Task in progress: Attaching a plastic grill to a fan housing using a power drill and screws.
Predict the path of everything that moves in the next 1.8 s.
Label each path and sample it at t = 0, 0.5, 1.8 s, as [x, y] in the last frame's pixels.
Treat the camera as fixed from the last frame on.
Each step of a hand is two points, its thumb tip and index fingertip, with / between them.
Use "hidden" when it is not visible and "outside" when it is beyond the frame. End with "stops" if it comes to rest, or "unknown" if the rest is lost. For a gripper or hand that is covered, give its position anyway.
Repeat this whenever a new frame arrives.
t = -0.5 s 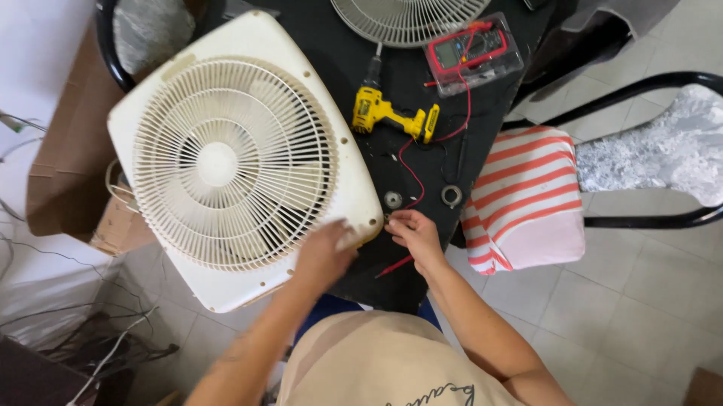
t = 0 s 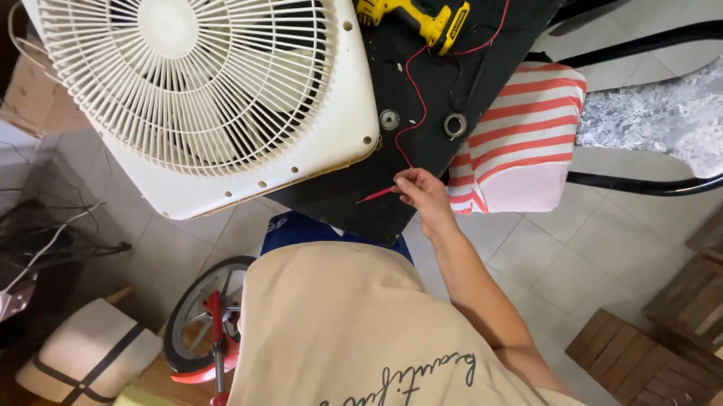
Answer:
right hand: [398, 179]/[398, 175] [385, 181]/[386, 177] [446, 227]/[445, 225]

